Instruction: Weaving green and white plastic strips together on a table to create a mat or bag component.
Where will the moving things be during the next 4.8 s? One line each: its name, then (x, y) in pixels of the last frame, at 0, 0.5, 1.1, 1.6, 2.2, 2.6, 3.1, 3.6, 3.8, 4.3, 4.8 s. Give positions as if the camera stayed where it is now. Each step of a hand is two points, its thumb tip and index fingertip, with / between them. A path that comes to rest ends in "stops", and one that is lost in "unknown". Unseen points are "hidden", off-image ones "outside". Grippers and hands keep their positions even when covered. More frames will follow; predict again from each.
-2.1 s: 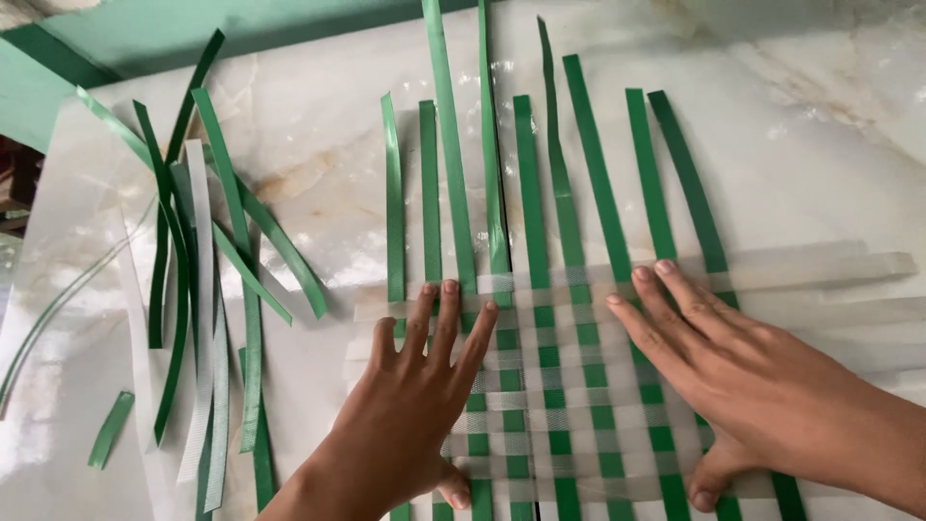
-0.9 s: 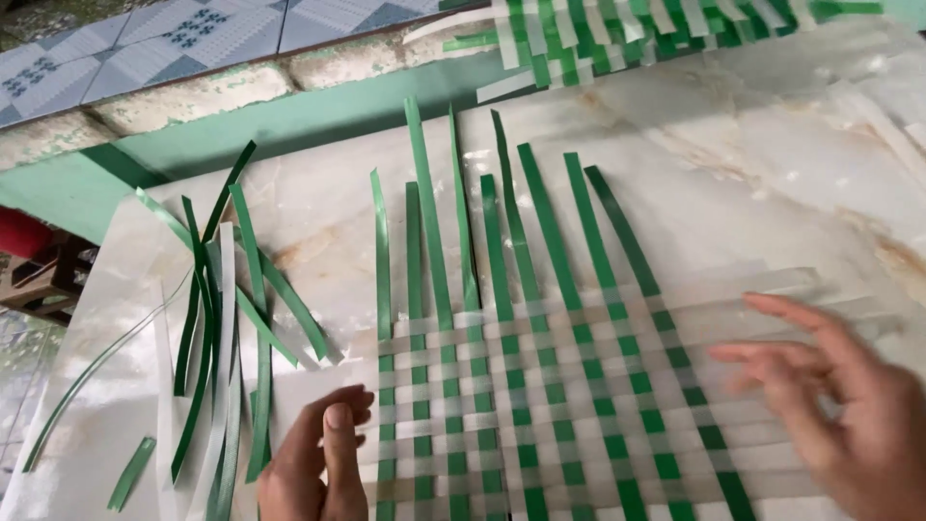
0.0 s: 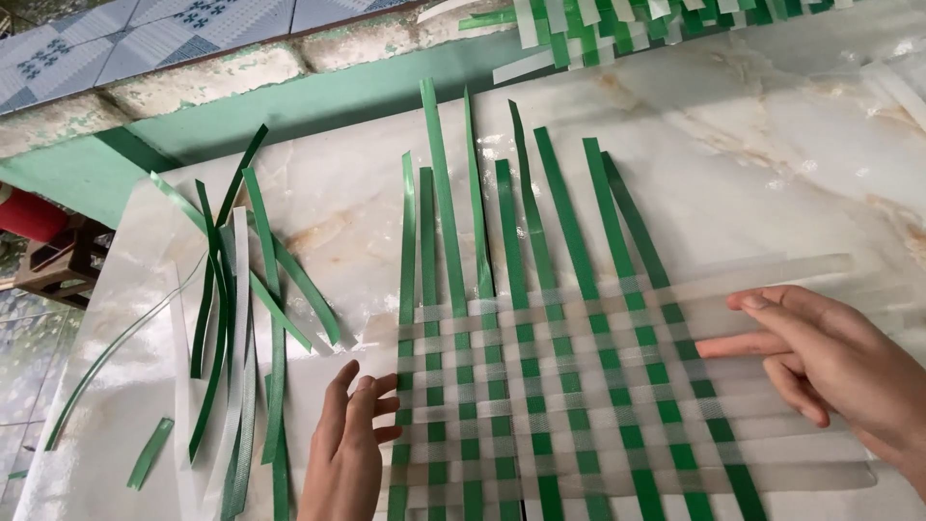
left hand: (363, 367)/(362, 351) (368, 374)/(353, 356) (382, 386)/(360, 361) (378, 389)/(361, 362) (378, 381)/(362, 354) (385, 381)/(367, 352) (391, 377)/(375, 344) (391, 386)/(373, 351) (395, 390)/(376, 354) (395, 399)/(375, 360) (438, 375)/(448, 348)
right hand: (756, 287)/(725, 307) (734, 298)/(704, 316) (718, 295)/(685, 313) (709, 289)/(670, 311) (718, 301)/(678, 321) (722, 298)/(673, 321) (773, 297)/(712, 316) (781, 295)/(710, 315) (778, 285)/(701, 309) (803, 284)/(711, 306) (802, 279)/(706, 307)

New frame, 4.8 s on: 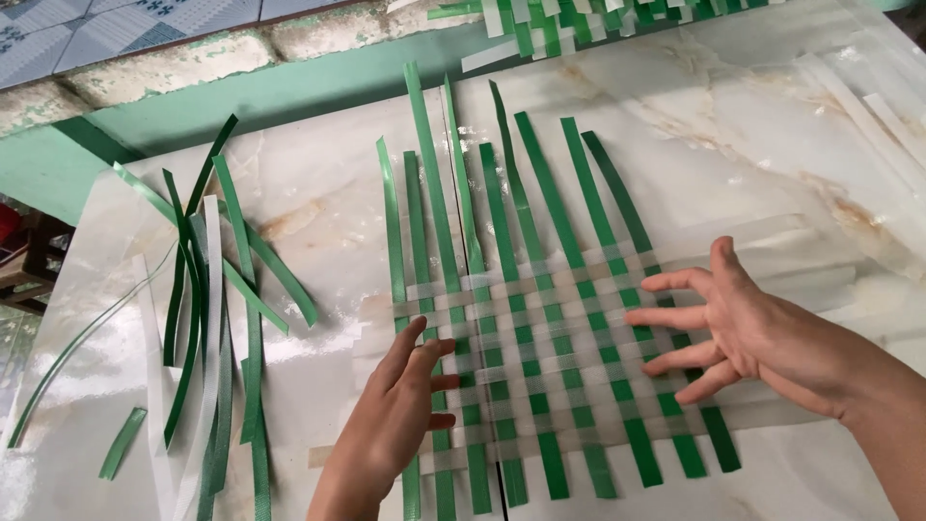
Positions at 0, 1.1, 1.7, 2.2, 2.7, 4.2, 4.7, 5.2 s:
right hand: (745, 234)/(667, 272) (743, 251)/(681, 284) (744, 272)/(681, 303) (740, 272)/(677, 303) (743, 241)/(674, 278) (750, 217)/(674, 262) (751, 237)/(675, 278) (752, 256)/(678, 293)

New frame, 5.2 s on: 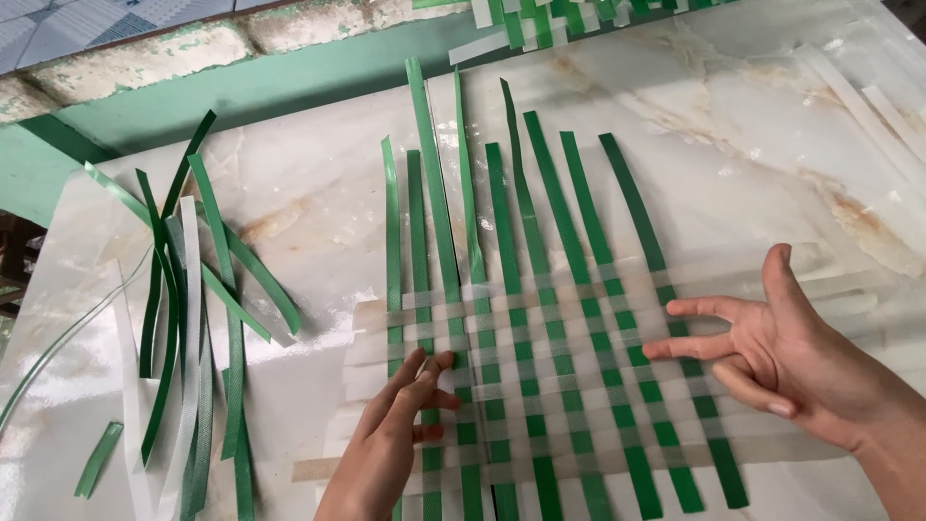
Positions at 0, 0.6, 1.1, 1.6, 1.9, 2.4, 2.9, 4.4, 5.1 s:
green and white woven strip mat in progress: (534, 362) (539, 355) (537, 357) (541, 358) (542, 356) (542, 355) (547, 351) (545, 344) (548, 357)
right hand: (747, 259)/(672, 295) (765, 278)/(681, 312) (762, 277)/(677, 310) (724, 269)/(648, 304) (724, 277)/(650, 310) (711, 237)/(633, 275) (718, 238)/(638, 277) (728, 243)/(641, 284) (683, 247)/(599, 288)

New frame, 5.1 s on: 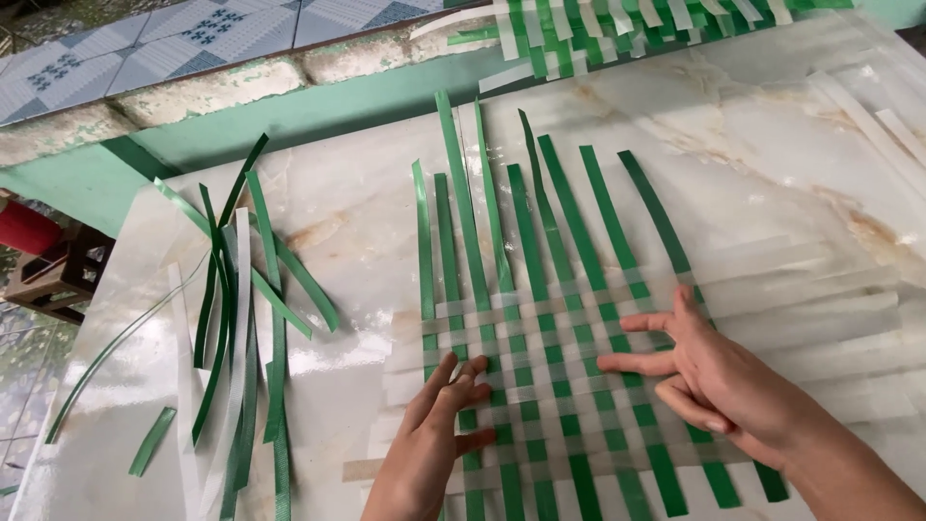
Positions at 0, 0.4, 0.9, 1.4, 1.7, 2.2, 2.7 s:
left hand: (462, 360)/(451, 334) (459, 362)/(448, 334) (467, 369)/(452, 340) (495, 356)/(471, 329) (520, 353)/(494, 326) (525, 349)/(505, 327) (493, 365)/(480, 341)
right hand: (693, 265)/(615, 304) (696, 264)/(620, 303) (712, 264)/(628, 305) (753, 290)/(695, 319) (614, 340)/(623, 334) (590, 402)/(611, 330) (608, 428)/(598, 326)

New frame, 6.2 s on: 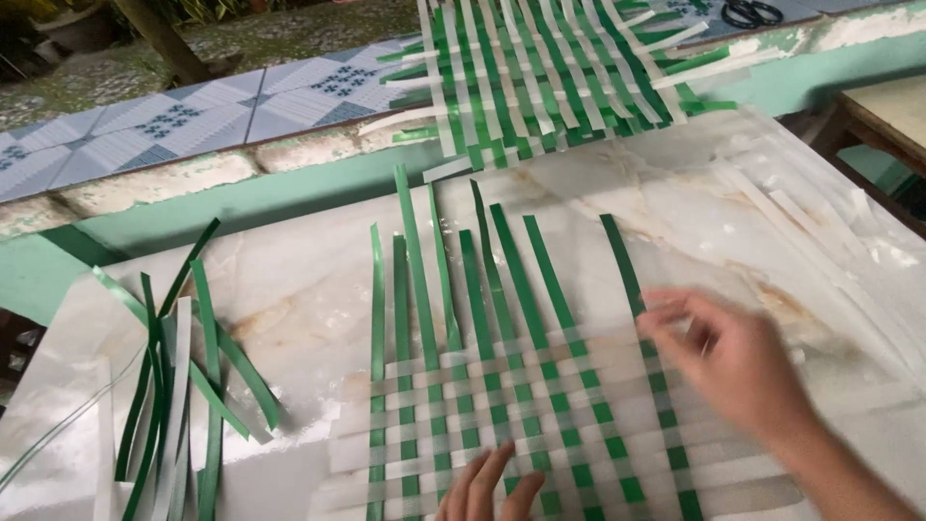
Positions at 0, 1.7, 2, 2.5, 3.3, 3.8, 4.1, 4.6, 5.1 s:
translucent white plastic strip: hidden (871, 275) (871, 275) (875, 286) (677, 342) (578, 323) (569, 333) (641, 308) (749, 292)
left hand: (539, 480)/(538, 467) (630, 498)/(572, 424) (570, 465)/(565, 430) unknown
right hand: (647, 330)/(644, 302) (587, 295)/(593, 295) (602, 269)/(610, 261) (851, 302)/(876, 292) (725, 335)/(741, 371) (536, 331)/(563, 334) (514, 340)/(545, 334) (698, 291)/(727, 287) (669, 332)/(622, 295)

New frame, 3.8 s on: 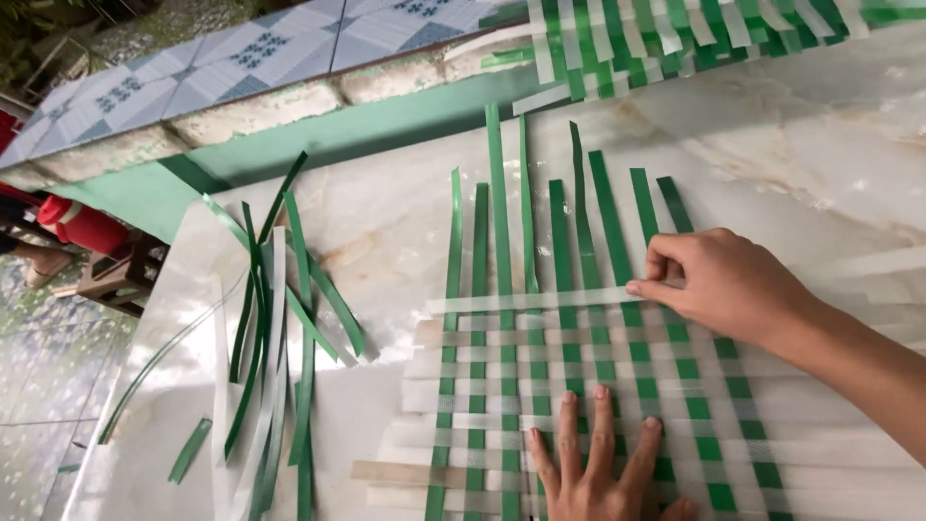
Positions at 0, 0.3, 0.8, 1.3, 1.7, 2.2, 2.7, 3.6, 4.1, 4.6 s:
translucent white plastic strip: (694, 284) (679, 294) (786, 273) outside outside outside outside (916, 279) outside (921, 275)
left hand: (700, 487)/(656, 417) (700, 486)/(657, 417) (588, 386)/(509, 313) (690, 272)/(681, 297) (616, 305)/(631, 282) (671, 330)/(657, 275) (683, 340)/(658, 259) (694, 345)/(628, 247) (645, 316)/(619, 236) (632, 290)/(657, 215)
right hand: (635, 288)/(667, 295) (607, 296)/(645, 292) (870, 258)/(915, 256) (826, 305)/(766, 255) (855, 283)/(810, 255) (846, 269)/(847, 253) (818, 261)/(799, 274) (708, 282)/(734, 285) (716, 284)/(730, 288) (706, 277)/(744, 280)

